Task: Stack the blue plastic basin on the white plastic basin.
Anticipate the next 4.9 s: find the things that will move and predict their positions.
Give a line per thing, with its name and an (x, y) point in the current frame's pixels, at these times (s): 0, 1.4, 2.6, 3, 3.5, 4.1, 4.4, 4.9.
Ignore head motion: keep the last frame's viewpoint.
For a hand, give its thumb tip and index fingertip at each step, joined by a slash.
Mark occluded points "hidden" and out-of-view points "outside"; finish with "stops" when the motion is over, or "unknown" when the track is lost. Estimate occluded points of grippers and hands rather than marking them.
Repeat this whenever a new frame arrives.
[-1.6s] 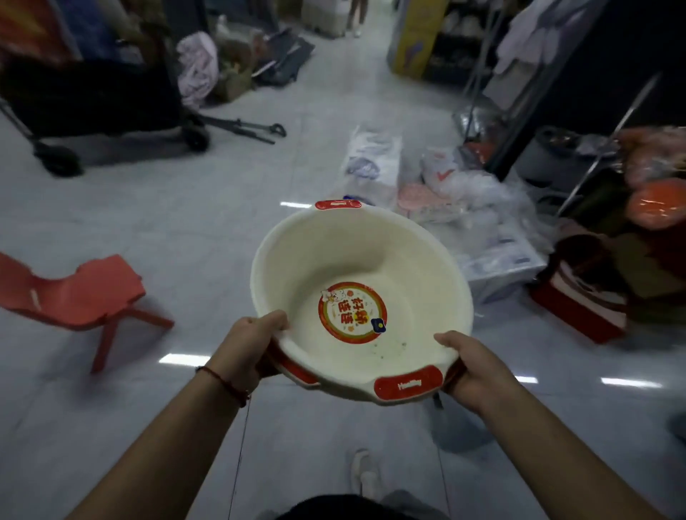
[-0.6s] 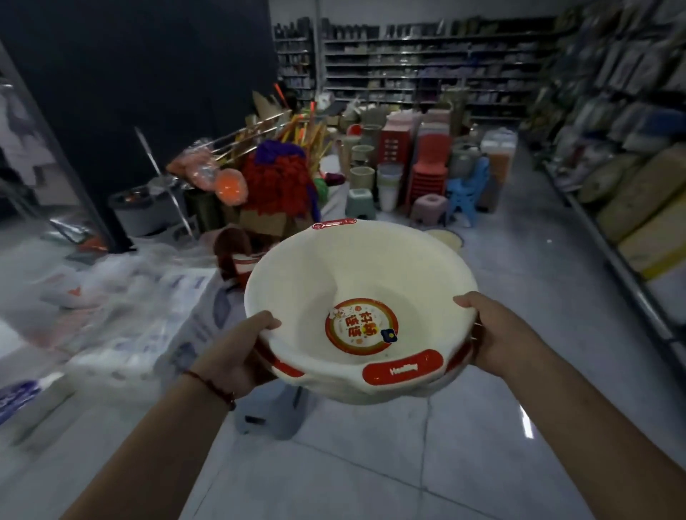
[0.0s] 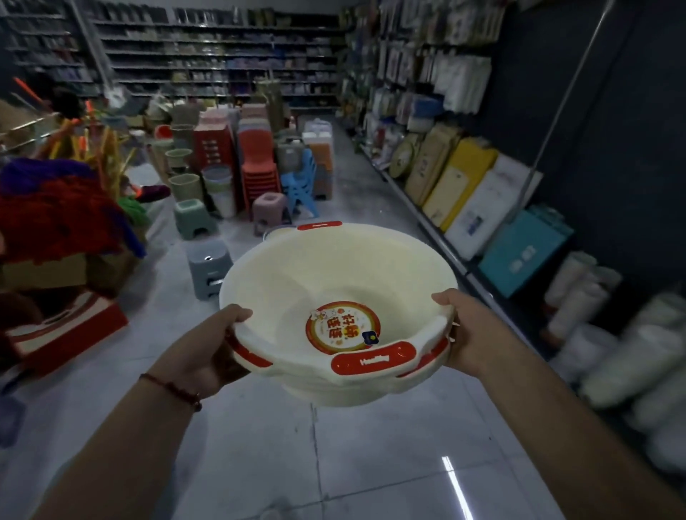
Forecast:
white basin stack with red handles: (341, 311) (354, 172) (379, 136) (398, 131) (407, 124) (385, 121) (384, 121) (386, 116)
left hand: (258, 315)/(264, 317) (312, 162)/(316, 170) (354, 130)/(351, 138) (375, 129)/(373, 136) (386, 124)/(385, 130) (368, 122)/(367, 126) (368, 120)/(367, 124) (371, 116)/(370, 120)
right hand: (426, 301)/(425, 301) (396, 171)/(402, 181) (407, 132)/(408, 140) (422, 128)/(422, 132) (429, 120)/(428, 123) (403, 118)/(403, 122) (400, 118)/(400, 121) (400, 113)/(399, 114)

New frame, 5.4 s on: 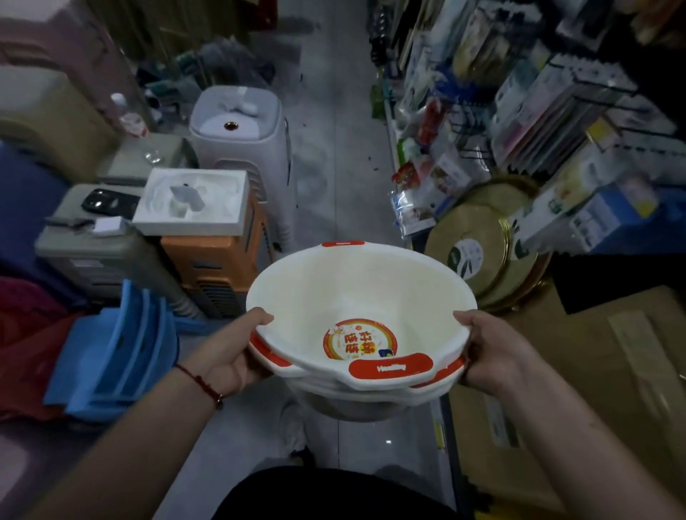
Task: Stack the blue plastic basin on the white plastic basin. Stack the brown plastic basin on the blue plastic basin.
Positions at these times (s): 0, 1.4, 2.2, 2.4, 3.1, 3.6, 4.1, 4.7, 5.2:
white basin stack with red handles: (361, 325) (374, 77) (345, 13) (331, 1) (266, 37) (246, 103) (253, 127) (246, 45) (246, 45)
left hand: (280, 320)/(287, 321) (328, 72)/(332, 90) (312, 13)/(314, 19) (300, 9)/(303, 13) (252, 52)/(256, 50) (250, 119)/(252, 119) (266, 142)/(264, 150) (222, 61)/(212, 73) outside
right hand: (444, 318)/(438, 323) (417, 65)/(413, 77) (375, 20)/(374, 23) (359, 6)/(358, 7) (287, 24)/(287, 29) (266, 88)/(264, 92) (271, 107)/(268, 109) (221, 43)/(213, 47) outside

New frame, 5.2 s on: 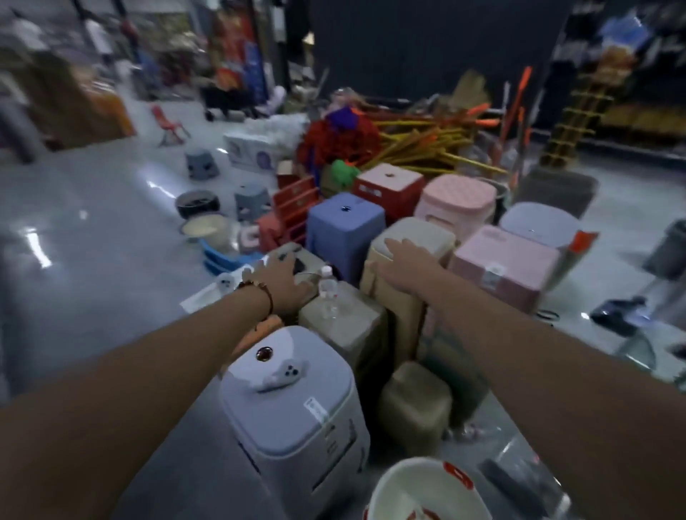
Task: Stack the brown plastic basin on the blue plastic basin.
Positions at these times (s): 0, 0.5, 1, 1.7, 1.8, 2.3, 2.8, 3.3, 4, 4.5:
left hand: (315, 283)/(293, 253) (100, 301)/(70, 269) outside outside outside outside (39, 162)/(36, 152) (73, 160)/(72, 153) (110, 155)/(117, 151) (148, 156)/(151, 154)
right hand: (368, 262)/(385, 243) (141, 277)/(168, 249) outside/(14, 265) (12, 217)/(32, 200) (11, 210)/(29, 195) (0, 181)/(21, 171) (69, 168)/(82, 160) (97, 165)/(110, 159) (128, 155)/(142, 153) (170, 156)/(181, 157)

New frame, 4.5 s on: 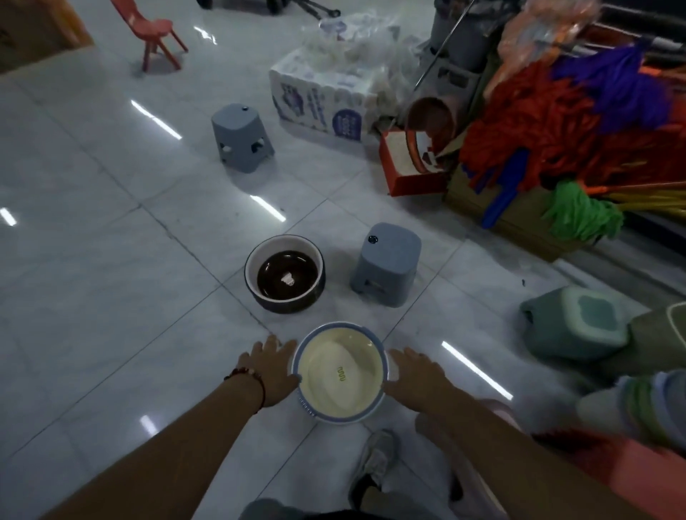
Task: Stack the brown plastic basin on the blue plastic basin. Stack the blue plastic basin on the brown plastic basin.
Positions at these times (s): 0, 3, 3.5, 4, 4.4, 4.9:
cream basin stack with blue rim: (341, 372) (368, 243) (442, 168) (445, 180) (506, 349) outside
right hand: (381, 381)/(392, 349) (428, 228)/(421, 244) (553, 140)/(526, 174) (588, 192)/(544, 236) outside unknown

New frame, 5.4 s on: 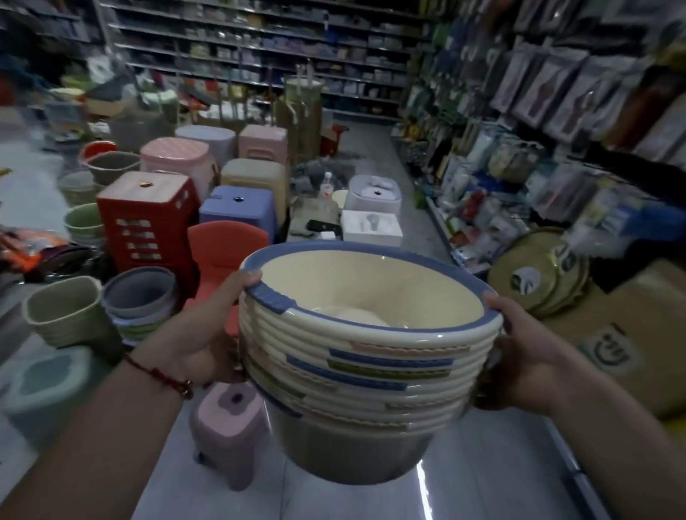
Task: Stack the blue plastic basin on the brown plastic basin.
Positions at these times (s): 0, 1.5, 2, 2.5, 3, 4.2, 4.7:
cream basin stack with blue rim: (367, 348) (580, 316) (524, 240) (536, 217) (560, 202) (491, 164) (496, 156)
left hand: (269, 273)/(281, 309) (514, 242)/(498, 269) (474, 191)/(478, 211) (495, 178)/(495, 193) (516, 167)/(510, 184) (460, 145)/(460, 157) (469, 139)/(479, 145)
right hand: (472, 298)/(454, 334) outside/(656, 321) (598, 226)/(578, 253) (595, 208)/(580, 223) (608, 180)/(591, 201) (523, 152)/(516, 167) (517, 148)/(511, 159)

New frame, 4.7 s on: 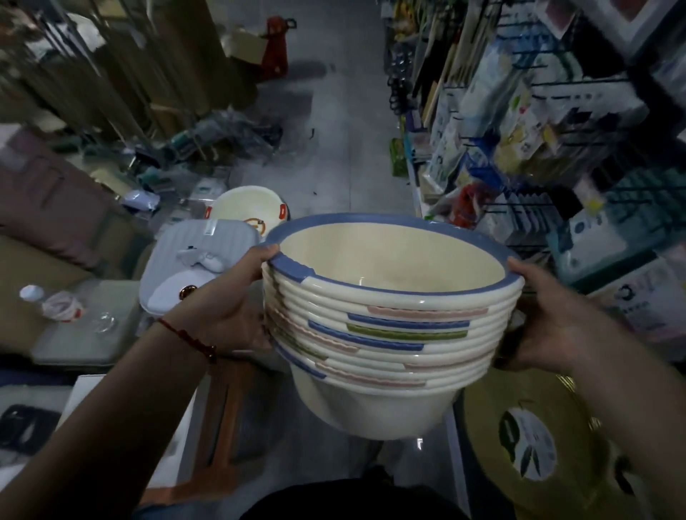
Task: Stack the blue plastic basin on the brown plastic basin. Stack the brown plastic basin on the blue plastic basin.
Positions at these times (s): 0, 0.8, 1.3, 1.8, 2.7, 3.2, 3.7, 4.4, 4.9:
cream basin stack with blue rim: (388, 314) (375, 199) (343, 146) (333, 104) (252, 103) (209, 135) (208, 175) (236, 203) (217, 143)
left hand: (282, 248)/(314, 284) (287, 154)/(299, 177) (271, 109)/(283, 135) (273, 85)/(281, 115) (203, 109)/(221, 119) (184, 159)/(196, 160) (197, 199)/(206, 206) (245, 228)/(241, 233) (189, 161)/(166, 176)
right hand: (493, 258)/(467, 287) (445, 139)/(434, 168) (399, 95)/(393, 124) (369, 70)/(370, 99) (265, 79)/(274, 95) (222, 114)/(229, 123) (223, 154)/(224, 163) (261, 181)/(264, 182) (190, 135)/(177, 137)

